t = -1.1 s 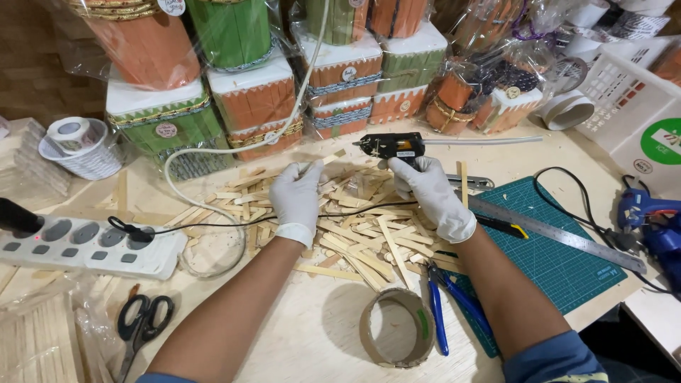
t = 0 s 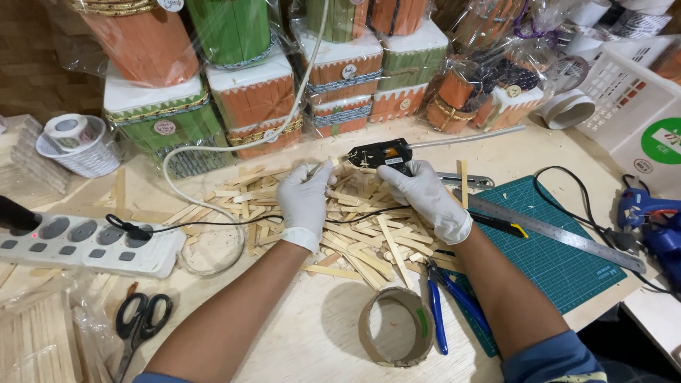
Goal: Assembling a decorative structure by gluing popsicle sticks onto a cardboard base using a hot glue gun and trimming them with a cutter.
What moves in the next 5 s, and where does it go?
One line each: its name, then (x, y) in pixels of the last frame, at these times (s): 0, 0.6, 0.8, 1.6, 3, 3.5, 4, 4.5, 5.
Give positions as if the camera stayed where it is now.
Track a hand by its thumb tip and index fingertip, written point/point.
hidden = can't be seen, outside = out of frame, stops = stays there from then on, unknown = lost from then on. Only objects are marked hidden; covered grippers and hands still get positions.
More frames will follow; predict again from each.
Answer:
black hot glue gun: (381, 155) (380, 154) (379, 154) (378, 154) (404, 139) (389, 153) stops
pointed popsicle stick: (328, 165) (328, 165) (328, 166) (328, 164) (376, 187) (382, 185) (434, 256) (507, 329) (482, 347)
cardboard ring with glued sticks: (396, 327) (396, 327) (396, 327) (396, 327) (396, 327) (396, 327) (396, 327) (395, 331) (408, 337)
left hand: (332, 165)/(333, 173) (332, 165)/(332, 173) (331, 165)/(331, 172) (330, 165)/(331, 171) (351, 196)/(358, 203) (364, 192)/(363, 194) (418, 240)/(417, 240) outside/(415, 347) outside/(402, 378)
right hand: (372, 168)/(389, 183) (371, 168)/(387, 185) (370, 168)/(388, 184) (371, 171)/(388, 185) (405, 159)/(415, 142) (397, 154)/(391, 163) (435, 269)/(437, 262) (513, 352)/(510, 344) (485, 371)/(482, 355)

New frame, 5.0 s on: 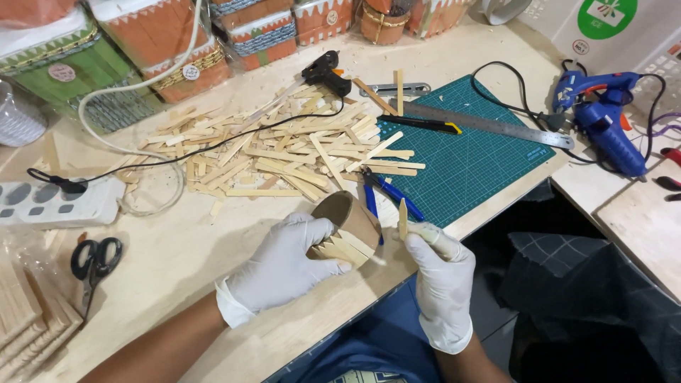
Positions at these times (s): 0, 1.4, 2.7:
pointed popsicle stick: (403, 220) (353, 238) (342, 246)
left hand: (349, 266)/(333, 257) (355, 265)/(345, 254) (339, 241)/(318, 263)
right hand: (405, 239)/(405, 228) (373, 245)/(379, 238) (359, 257)/(362, 250)

